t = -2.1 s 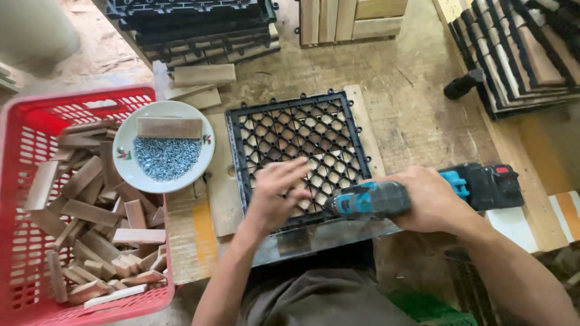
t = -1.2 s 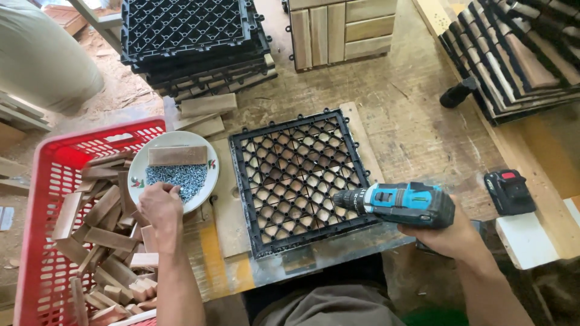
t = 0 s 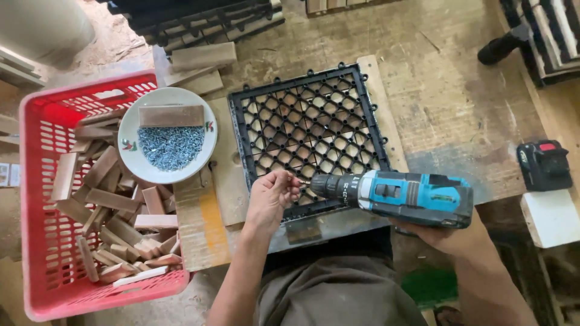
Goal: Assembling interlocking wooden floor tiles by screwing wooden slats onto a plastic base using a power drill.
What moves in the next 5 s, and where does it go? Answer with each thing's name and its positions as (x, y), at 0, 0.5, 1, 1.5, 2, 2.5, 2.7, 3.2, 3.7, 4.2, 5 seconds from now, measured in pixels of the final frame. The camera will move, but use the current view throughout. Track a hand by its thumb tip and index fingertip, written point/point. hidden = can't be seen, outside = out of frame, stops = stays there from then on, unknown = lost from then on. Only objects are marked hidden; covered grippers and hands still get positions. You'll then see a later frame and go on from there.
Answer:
blue and black cordless drill: (408, 197) (406, 197) (418, 157) (393, 125) (363, 119) (364, 114) (363, 117) (357, 115) (364, 128) (404, 145) (383, 159)
left hand: (287, 170)/(293, 178) (299, 176)/(304, 183) (320, 165)/(322, 168) (327, 152)/(328, 146) (339, 161)/(329, 107) (351, 153)/(346, 113) (354, 155)/(345, 113) (350, 156)/(342, 115) (326, 159)/(315, 114) (172, 150)/(170, 149) (173, 151)/(168, 144)
right hand: (401, 224)/(403, 186) (399, 224)/(401, 184) (413, 188)/(409, 154) (398, 150)/(408, 133) (391, 142)/(395, 129) (387, 143)/(385, 124) (391, 141)/(381, 122) (381, 138)/(370, 117) (385, 149)/(384, 129) (394, 175)/(403, 130) (374, 183)/(377, 149)

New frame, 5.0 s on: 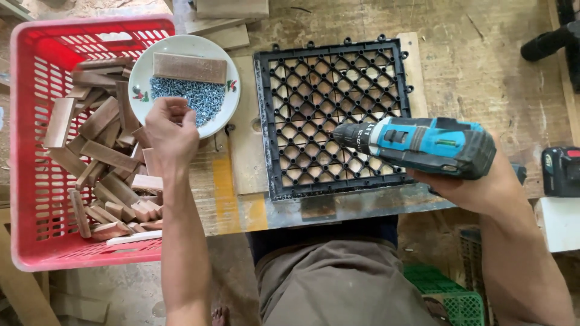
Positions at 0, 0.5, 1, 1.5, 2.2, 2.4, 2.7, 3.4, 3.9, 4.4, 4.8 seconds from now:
blue and black cordless drill: (424, 147) (419, 161) (425, 168) (414, 161) (404, 108) (394, 99) (390, 95) (372, 95) (364, 99) (376, 98) (409, 115)
left hand: (191, 111)/(187, 103) (296, 136)/(291, 130) (307, 131)/(312, 140) (304, 129)/(311, 138) (330, 133)/(326, 82) (350, 133)/(352, 81) (348, 131)/(349, 80) (348, 131)/(347, 73) (351, 137)/(345, 76) (188, 110)/(181, 106) (188, 110)/(184, 108)
right hand: (411, 171)/(418, 136) (401, 184)/(399, 150) (410, 193)/(408, 168) (399, 185)/(397, 152) (405, 144)/(405, 118) (385, 134)/(404, 112) (382, 133)/(404, 111) (388, 123)/(398, 113) (389, 120)/(387, 111) (386, 132)/(396, 113) (408, 148)/(411, 121)

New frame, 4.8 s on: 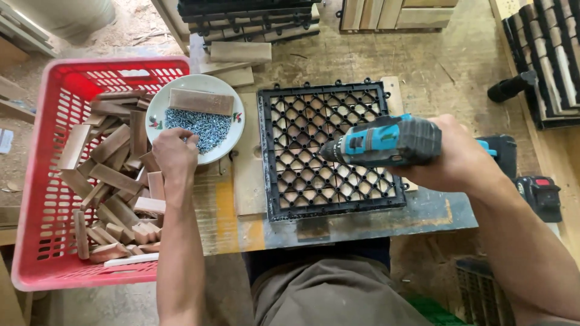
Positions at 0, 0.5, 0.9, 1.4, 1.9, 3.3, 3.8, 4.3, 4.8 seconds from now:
blue and black cordless drill: (390, 143) (375, 142) (363, 143) (361, 153) (375, 150) (310, 117) (291, 123) (283, 124) (283, 134)
left hand: (198, 137)/(194, 135) (269, 146)/(274, 149) (274, 153)/(278, 157) (280, 159)/(281, 164) (306, 160)/(311, 156) (281, 155)/(281, 153) (270, 161)/(273, 157) (287, 158)/(281, 116) (278, 165)/(273, 129)
right hand: (389, 170)/(392, 148) (362, 172)/(369, 152) (355, 169)/(360, 155) (352, 176)/(359, 158) (388, 170)/(393, 166) (336, 136)/(333, 131) (317, 140)/(314, 133) (310, 143)/(309, 134) (314, 149)/(305, 139)

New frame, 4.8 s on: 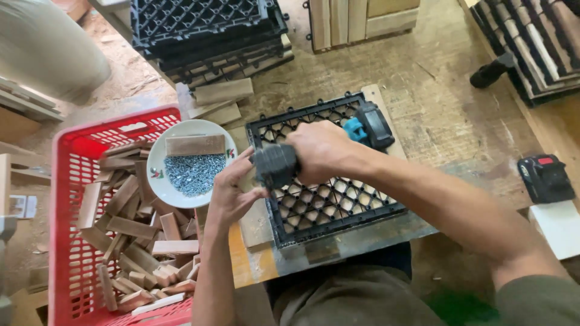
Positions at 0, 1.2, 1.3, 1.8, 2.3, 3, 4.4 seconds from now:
blue and black cordless drill: (277, 165) (378, 181) (379, 182) (386, 182) (405, 198) (405, 196) (360, 179)
left hand: (277, 194)/(268, 160) (203, 179)/(199, 175) (200, 178)/(201, 175) (219, 169)/(215, 167) (307, 197)/(312, 197) (310, 194)/(314, 196) (334, 204)/(339, 174)
right hand: (309, 174)/(300, 165) (377, 202)/(387, 194) (377, 205)/(387, 194) (381, 206)/(388, 190) (392, 219)/(392, 207) (389, 220)/(391, 205) (382, 194)/(379, 182)

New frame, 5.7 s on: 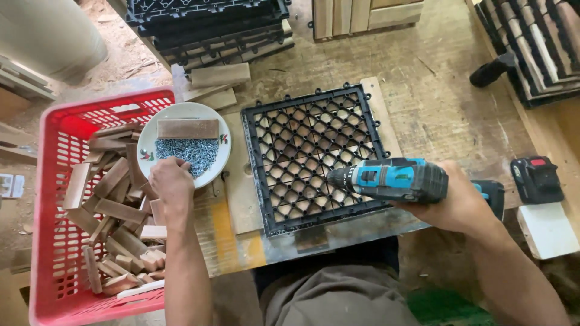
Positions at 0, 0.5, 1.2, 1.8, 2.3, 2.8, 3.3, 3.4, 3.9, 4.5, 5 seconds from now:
blue and black cordless drill: (395, 180) (388, 187) (379, 189) (376, 191) (350, 190) (316, 175) (287, 170) (285, 170) (285, 175) (286, 172) (312, 180)
small metal screw: hidden hidden hidden (288, 195) (276, 197) hidden hidden hidden hidden hidden hidden
left hand: (186, 165)/(185, 167) (183, 157)/(181, 158) (250, 177)/(253, 173) (282, 195)/(285, 193) (272, 198)/(279, 184) (282, 203)/(280, 165) (271, 195)/(269, 167) (272, 195)/(270, 167) (271, 197)/(271, 169) (274, 196)/(273, 171) (223, 170)/(215, 155)
right hand: (393, 203)/(391, 181) (388, 209)/(390, 194) (370, 209)/(370, 196) (366, 215)/(375, 204) (351, 214)/(363, 206) (321, 198)/(334, 185) (308, 184)/(302, 176) (306, 183)/(299, 175) (313, 178)/(282, 169) (311, 180)/(294, 170) (330, 203)/(321, 178)

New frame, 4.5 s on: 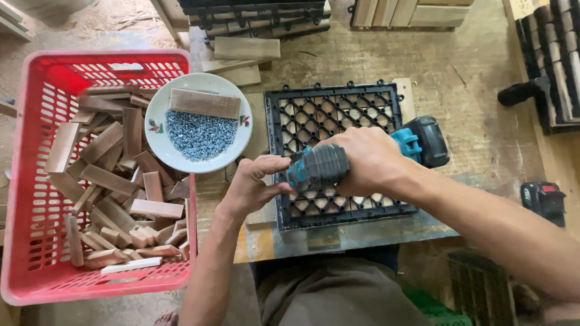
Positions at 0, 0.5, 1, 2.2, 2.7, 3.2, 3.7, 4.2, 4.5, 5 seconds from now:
blue and black cordless drill: (322, 168) (346, 179) (426, 193) (444, 225) (440, 227) (403, 220) (391, 206) (382, 201) (385, 199) (378, 207)
left hand: (299, 190)/(301, 163) (243, 153)/(235, 136) (200, 141)/(197, 139) (340, 212)/(344, 205) (345, 214)/(348, 210) (337, 213)/(345, 199) (363, 227)/(368, 198) (352, 221)/(351, 205) (357, 221)/(356, 205) (354, 225)/(351, 211)
right hand: (349, 181)/(329, 166) (362, 206)/(355, 178) (414, 217)/(413, 189) (429, 248)/(422, 213) (427, 250)/(419, 218) (427, 242)/(393, 201) (420, 229)/(404, 212) (413, 219)/(398, 205) (413, 223)/(399, 202) (406, 223)/(392, 206)

